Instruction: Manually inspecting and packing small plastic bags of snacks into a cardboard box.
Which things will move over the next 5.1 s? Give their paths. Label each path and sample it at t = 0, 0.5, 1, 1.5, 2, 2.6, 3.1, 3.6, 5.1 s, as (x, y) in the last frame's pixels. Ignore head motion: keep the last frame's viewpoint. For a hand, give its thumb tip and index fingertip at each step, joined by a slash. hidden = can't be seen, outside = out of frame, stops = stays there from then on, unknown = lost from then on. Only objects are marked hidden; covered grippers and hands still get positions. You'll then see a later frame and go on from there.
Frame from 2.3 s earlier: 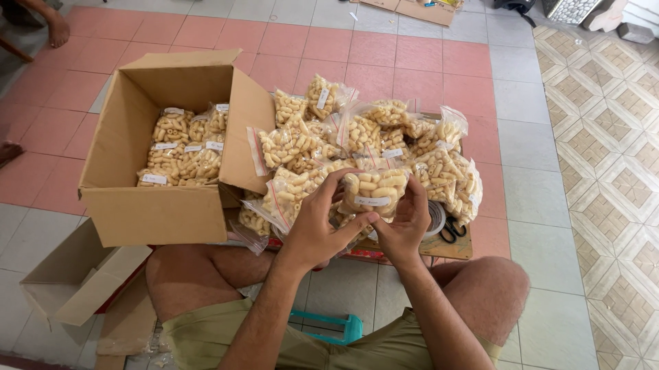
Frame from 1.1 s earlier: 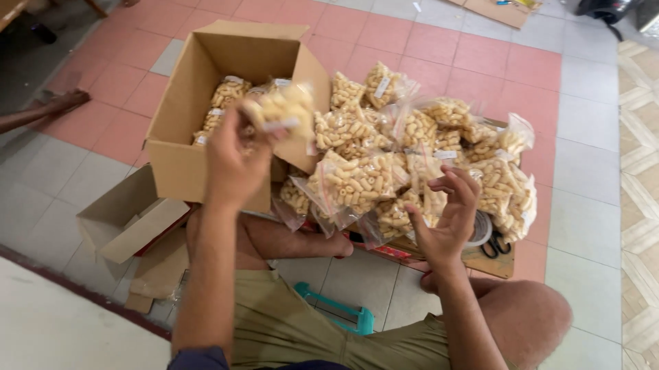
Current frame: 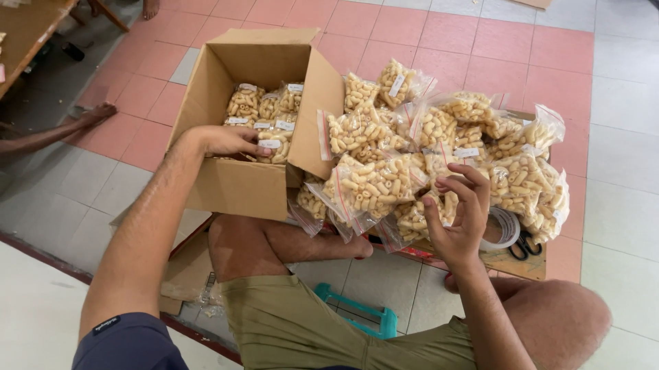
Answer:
labeled snack bag: (272, 146) (269, 146) (270, 147) (272, 150) (274, 150) (276, 150) (278, 150) (276, 150) (288, 152)
left hand: (256, 145)/(258, 140) (263, 145)/(255, 142) (262, 148)/(261, 138) (266, 156)/(261, 144) (290, 156)/(287, 144) (289, 149)/(291, 139) (292, 147)/(291, 141) (292, 148)/(290, 142) (378, 160)/(372, 164)
right hand: (428, 194)/(442, 178) (426, 193)/(431, 180) (428, 192)/(430, 180) (436, 191)/(435, 180) (438, 189)/(436, 179) (440, 188)/(438, 178) (448, 187)/(444, 179) (450, 188)/(446, 180) (510, 172)/(515, 160)

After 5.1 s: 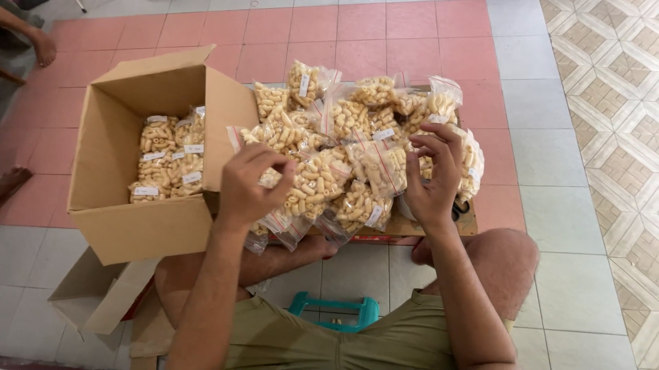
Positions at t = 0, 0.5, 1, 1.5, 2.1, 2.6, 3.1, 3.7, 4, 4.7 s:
labeled snack bag: (381, 168) (370, 162) (382, 160) (383, 157) (382, 157) (367, 165) (362, 171) (365, 181) (373, 188) (366, 200)
left hand: (295, 164)/(290, 169) (350, 168)/(349, 155) (369, 166)/(360, 159) (366, 159)/(366, 155) (351, 155)/(354, 156) (349, 162)/(347, 181) (341, 161)/(344, 183) (340, 155)/(347, 181) (328, 164)/(321, 148) (377, 225)/(367, 177)
right hand: (412, 147)/(412, 135) (382, 168)/(379, 150) (380, 186)/(445, 139) (379, 180)/(386, 159) (382, 183)/(380, 169) (367, 190)/(373, 172) (355, 195)/(370, 173) (354, 203)/(370, 179) (366, 206)/(392, 168) (365, 221)/(397, 176)

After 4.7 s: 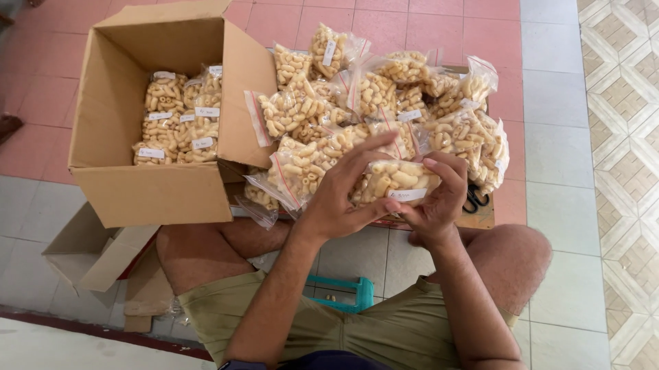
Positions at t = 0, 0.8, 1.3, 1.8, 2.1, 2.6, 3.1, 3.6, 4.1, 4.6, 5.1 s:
open cardboard box: (165, 115) (165, 115) (152, 108) (152, 106) (147, 106) (139, 106) (136, 107) (124, 115) (111, 110) (109, 105) (107, 102)
labeled snack bag: (397, 183) (278, 198) (189, 89) (168, 148) stops
left hand: (406, 211)/(400, 159) (257, 195)/(258, 173) (121, 154)/(144, 160) (132, 161)/(153, 166) (131, 160)/(152, 166) (132, 160)/(152, 165) (136, 160)/(154, 165) (115, 158)/(143, 162) (109, 158)/(139, 166) stops
right hand: (390, 205)/(429, 160) (278, 212)/(268, 180) (198, 111)/(167, 54) (166, 160)/(161, 142) (166, 160)/(152, 130) (226, 146)/(225, 125) (218, 144)/(225, 128) (221, 133)/(215, 120) (216, 142)/(197, 115) (204, 133)/(195, 121) (304, 123)/(298, 121)

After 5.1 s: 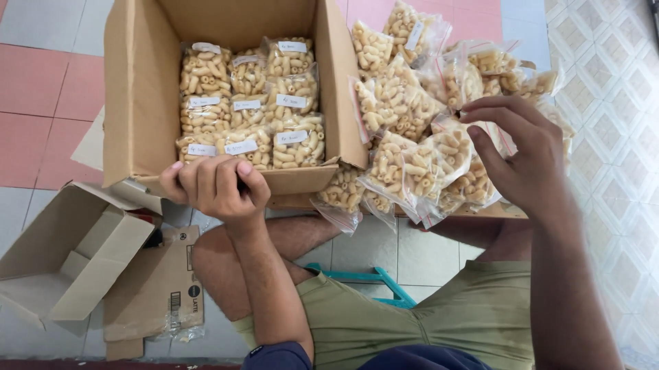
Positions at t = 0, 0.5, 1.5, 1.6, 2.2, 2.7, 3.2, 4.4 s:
open cardboard box: (235, 92) (250, 88) (280, 83) (285, 82) (283, 104) (285, 105) (338, 124) (338, 124)
labeled snack bag: (384, 103) (380, 105) (507, 106) (505, 136) (547, 163) (574, 169) (619, 189) (606, 177)
left hand: (233, 166)/(242, 174) (317, 155)/(299, 165) (297, 161)/(284, 174) (296, 160)/(285, 175) (290, 159)/(282, 173) (289, 154)/(282, 166) (584, 198)/(569, 162) (578, 183)/(551, 153)
right hand: (471, 125)/(463, 122) (395, 130)/(377, 98) (523, 110)/(510, 94) (513, 132)/(508, 113) (562, 153)/(539, 153) (591, 153)/(570, 139) (639, 182)/(577, 168) (594, 164)/(566, 170)

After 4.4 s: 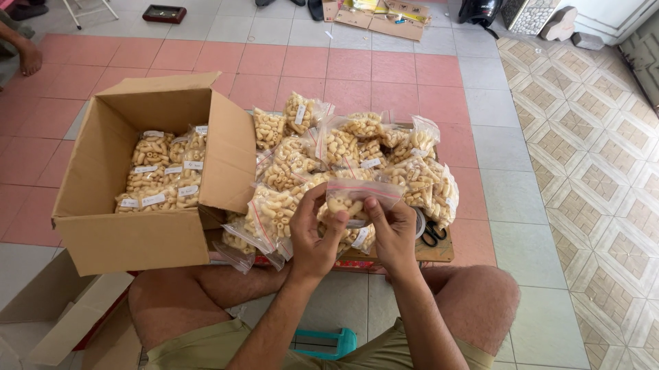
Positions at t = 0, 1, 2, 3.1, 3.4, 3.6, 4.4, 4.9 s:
labeled snack bag: (360, 203) (352, 204) (340, 219) (326, 227) (328, 228) (328, 224) (357, 212) (348, 202)
left hand: (344, 209)/(336, 189) (332, 203)/(332, 216) (321, 204)/(316, 233) (296, 191)/(287, 184) (299, 194)/(303, 182) (307, 201)/(314, 181) (375, 240)/(349, 185) (360, 226)/(335, 173)
right hand: (367, 196)/(354, 202) (359, 203)/(356, 212) (372, 224)/(369, 209) (320, 247)/(317, 221) (321, 247)/(320, 222) (326, 246)/(329, 220) (360, 239)/(400, 179) (351, 222)/(385, 169)

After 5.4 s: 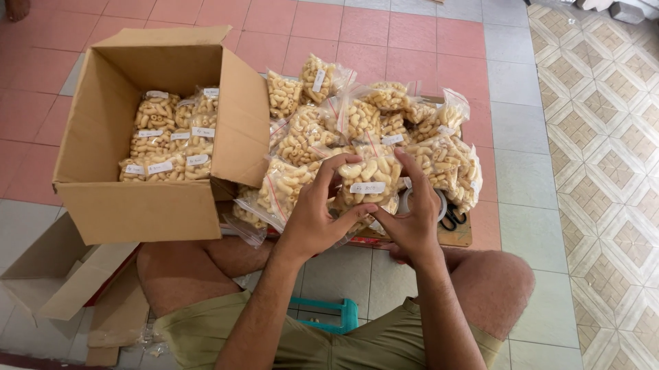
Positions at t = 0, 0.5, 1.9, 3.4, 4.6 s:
open cardboard box: (160, 137) (160, 137) (160, 137) (149, 127) (160, 120)
labeled snack bag: (369, 180) (321, 181) (143, 152) (158, 136) (132, 130)
left hand: (374, 206)/(356, 152) (332, 206)/(310, 158) (183, 176)/(134, 145) (108, 172)/(124, 172) (125, 172)/(136, 174)
right hand: (364, 199)/(402, 150) (346, 197)/(359, 152) (180, 155)/(163, 130) (168, 152)/(170, 130) (188, 209)/(176, 167)

